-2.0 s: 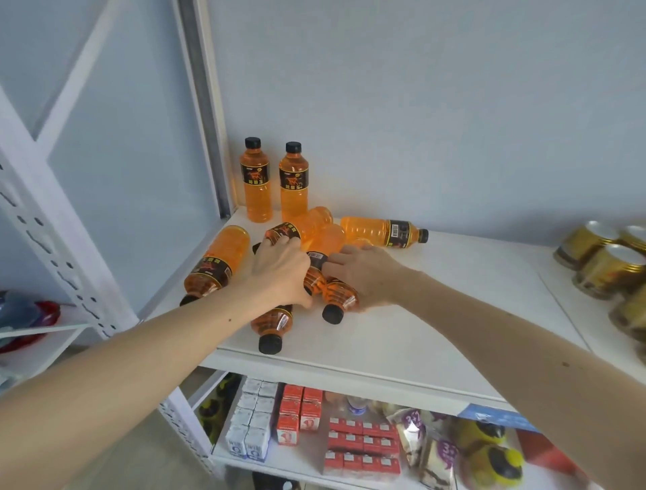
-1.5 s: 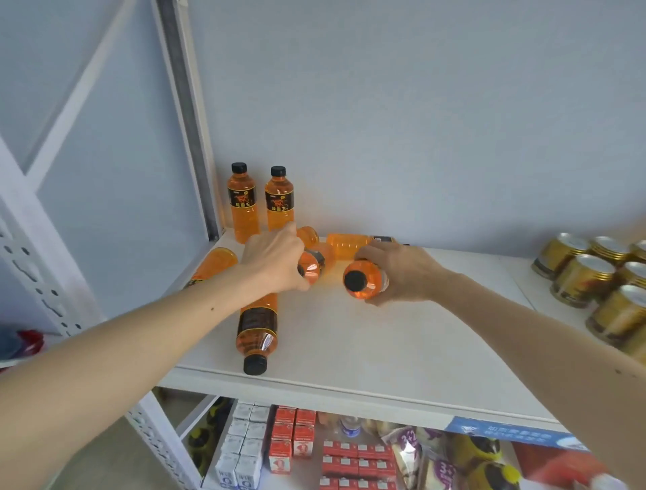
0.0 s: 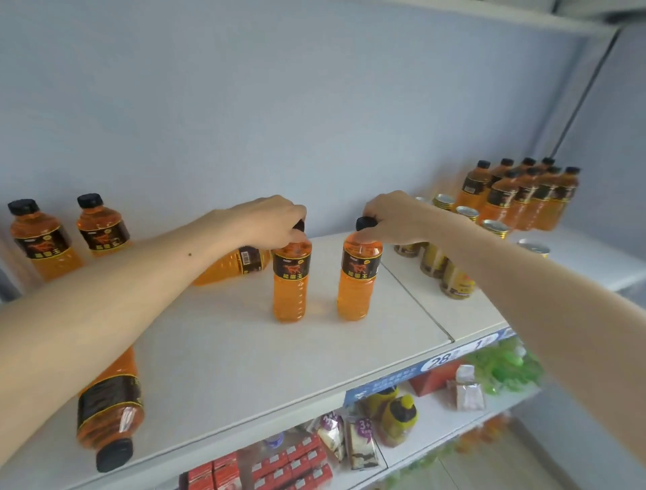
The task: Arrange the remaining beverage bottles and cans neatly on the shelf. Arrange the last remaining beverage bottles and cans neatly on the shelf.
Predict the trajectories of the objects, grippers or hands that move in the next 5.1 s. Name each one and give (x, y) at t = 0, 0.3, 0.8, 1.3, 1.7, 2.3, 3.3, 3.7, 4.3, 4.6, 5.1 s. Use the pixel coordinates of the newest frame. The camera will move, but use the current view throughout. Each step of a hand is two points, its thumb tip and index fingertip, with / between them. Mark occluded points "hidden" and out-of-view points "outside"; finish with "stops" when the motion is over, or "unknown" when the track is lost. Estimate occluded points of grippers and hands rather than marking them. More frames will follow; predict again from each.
orange drink bottle: (292, 276) (402, 280) (599, 275) (584, 225) (555, 218) (547, 219) (559, 217) (563, 217) hidden hidden hidden
orange drink bottle: (359, 273) (480, 285) outside (642, 226) (601, 212) (585, 212) (594, 210) (592, 213) hidden hidden hidden
left hand: (307, 235)/(296, 227) (425, 238)/(412, 231) (629, 229)/(606, 222) (603, 192)/(587, 188) (560, 190)/(550, 191) (550, 189)/(538, 189) (555, 194)/(544, 174) (525, 203)/(506, 188) (383, 295)/(358, 278) (282, 342)/(254, 324) (101, 379)/(73, 371)
right hand: (350, 233)/(371, 231) (466, 238)/(494, 244) outside (617, 199)/(624, 199) (570, 191)/(580, 190) (556, 191)/(557, 190) (565, 191)/(553, 180) (545, 170)/(532, 157) (404, 241)/(385, 223) (323, 270)/(306, 254) (189, 306)/(180, 286)

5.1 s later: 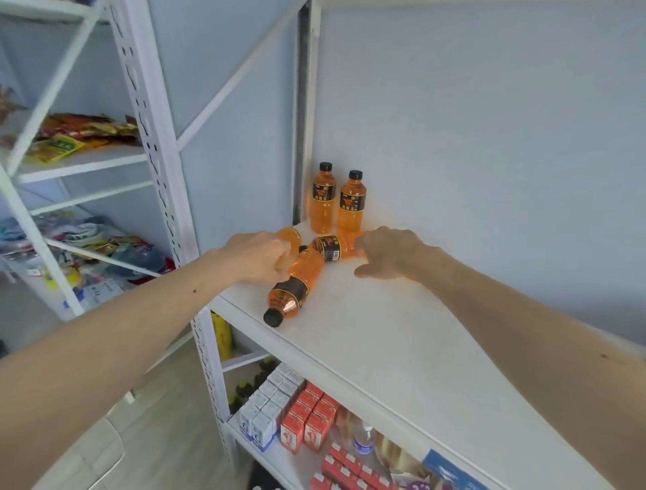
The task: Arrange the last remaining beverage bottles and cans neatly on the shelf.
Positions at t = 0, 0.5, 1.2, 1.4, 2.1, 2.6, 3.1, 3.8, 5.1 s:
orange drink bottle: (286, 242) (260, 253) (264, 245) (267, 241) (282, 242) (282, 242) (277, 243) (411, 314) hidden
orange drink bottle: (297, 284) (293, 285) (302, 280) (313, 267) (342, 263) (336, 261) (335, 264) (512, 390) hidden
left hand: (288, 271)/(282, 258) (251, 273)/(250, 240) (257, 258)/(256, 240) (272, 216)/(269, 214) (301, 205)/(291, 204) (301, 211)/(291, 208) (301, 214)/(288, 207) (461, 282)/(451, 261) unknown
right hand: (353, 266)/(358, 250) (271, 280)/(296, 262) (298, 302)/(320, 283) (321, 259)/(329, 267) (343, 220)/(359, 222) (329, 220)/(356, 218) (337, 221)/(362, 226) (553, 320)/(598, 360) unknown

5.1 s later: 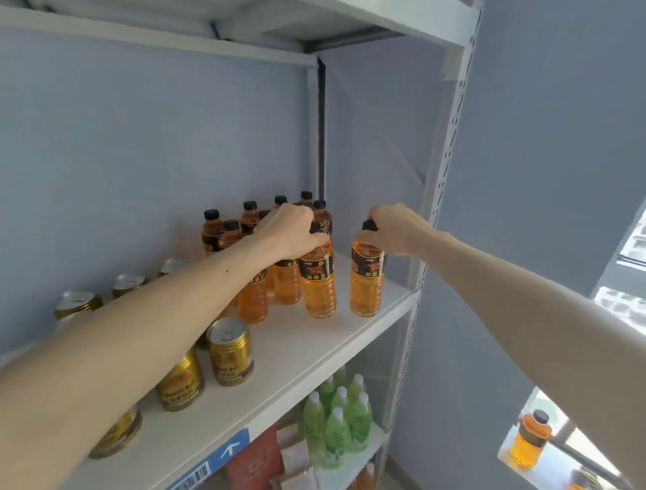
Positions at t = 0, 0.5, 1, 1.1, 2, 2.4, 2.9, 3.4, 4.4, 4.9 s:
orange drink bottle: (317, 275) (327, 247) (317, 253) (317, 253) (322, 251) (314, 248) stops
orange drink bottle: (367, 272) (356, 244) (341, 247) (339, 246) (342, 243) (339, 236) stops
left hand: (328, 231)/(306, 237) (331, 214)/(316, 219) (319, 218)/(307, 225) (319, 218)/(307, 224) (327, 215)/(309, 203) (285, 207)/(270, 203) (1, 349)/outside outside unknown
right hand: (353, 231)/(368, 232) (345, 214)/(356, 214) (328, 219)/(334, 218) (326, 218)/(332, 217) (328, 207)/(333, 202) (305, 184)/(307, 184) (82, 277)/(81, 264) outside outside outside

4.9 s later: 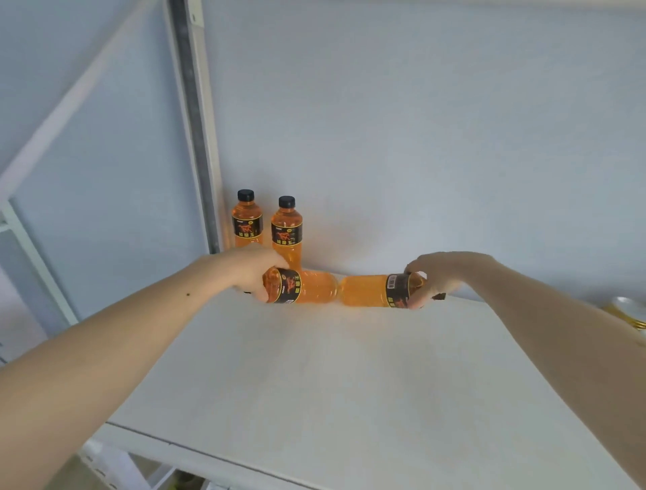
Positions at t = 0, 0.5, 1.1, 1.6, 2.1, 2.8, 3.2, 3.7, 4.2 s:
orange drink bottle: (298, 286) (333, 279) (353, 282) (360, 288) (469, 338) outside outside outside outside
orange drink bottle: (386, 291) (390, 288) (389, 281) (416, 297) (565, 379) hidden hidden outside outside
left hand: (270, 300)/(290, 273) (325, 251)/(334, 233) (369, 247)/(368, 232) (387, 252)/(370, 241) (516, 306)/(489, 287) outside outside outside outside
right hand: (412, 306)/(412, 287) (392, 272)/(412, 258) (387, 244)/(404, 244) (414, 256)/(426, 250) (569, 318)/(591, 314) outside outside outside outside

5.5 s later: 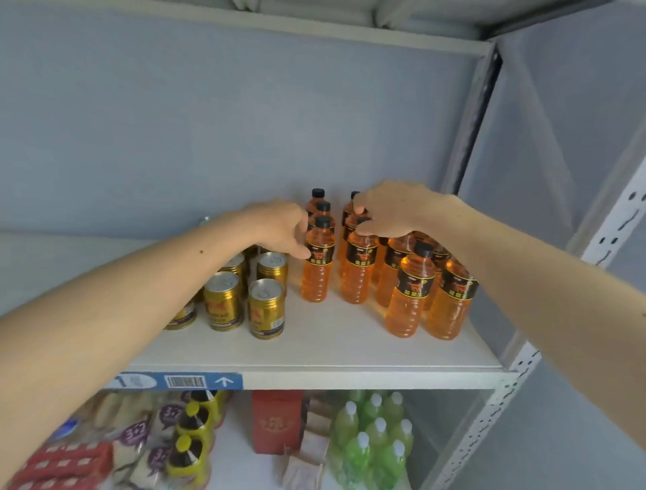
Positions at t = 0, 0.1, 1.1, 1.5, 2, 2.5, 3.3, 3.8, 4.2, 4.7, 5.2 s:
orange drink bottle: outside outside outside outside outside outside outside (31, 264) (151, 304) (276, 278) (315, 281)
orange drink bottle: outside outside outside outside outside outside (27, 231) (115, 302) (241, 336) (346, 302) (369, 288)
left hand: (313, 253)/(307, 230) (267, 254)/(262, 231) outside outside outside outside outside (36, 215)/(24, 209) (174, 255)/(151, 245) (306, 235)/(281, 227) (336, 243)/(313, 243)
right hand: (355, 222)/(358, 210) (312, 224)/(317, 213) outside outside outside outside outside (64, 238)/(85, 244) (214, 270)/(235, 278) (333, 243)/(356, 243) (361, 245)/(374, 243)

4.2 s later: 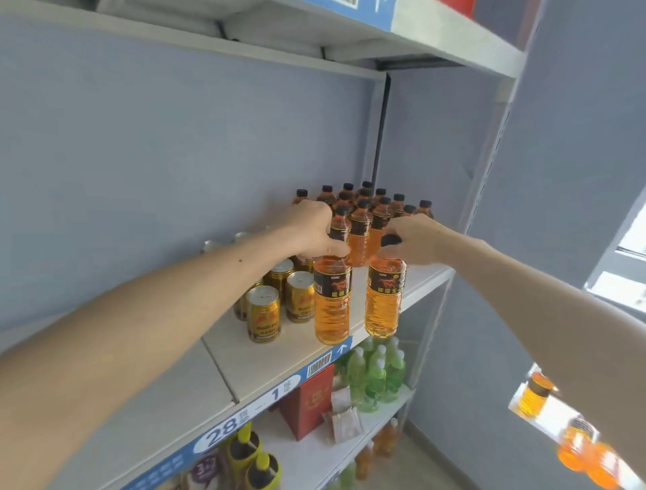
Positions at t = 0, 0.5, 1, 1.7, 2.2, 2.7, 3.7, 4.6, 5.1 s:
orange drink bottle: (425, 210) (425, 210) (425, 210) (425, 210) (425, 210) (425, 210) (425, 210) (433, 227) (433, 227)
orange drink bottle: (332, 292) (370, 250) (374, 248) (370, 250) (370, 245) (355, 254) stops
orange drink bottle: (385, 289) (403, 250) (393, 242) (385, 243) (386, 241) (374, 245) stops
left hand: (347, 247)/(320, 249) (384, 214)/(364, 214) (377, 218)/(363, 223) (375, 222)/(360, 221) (384, 256)/(353, 232) (371, 277)/(347, 263) (369, 279)/(347, 273) (414, 271)/(401, 252) (406, 273)/(411, 250)
right hand: (373, 248)/(388, 247) (397, 215)/(403, 212) (387, 216)/(390, 213) (377, 218)/(376, 214) (382, 246)/(395, 215) (380, 272)/(385, 255) (376, 276)/(382, 256) (414, 257)/(429, 238) (411, 258)/(420, 244)

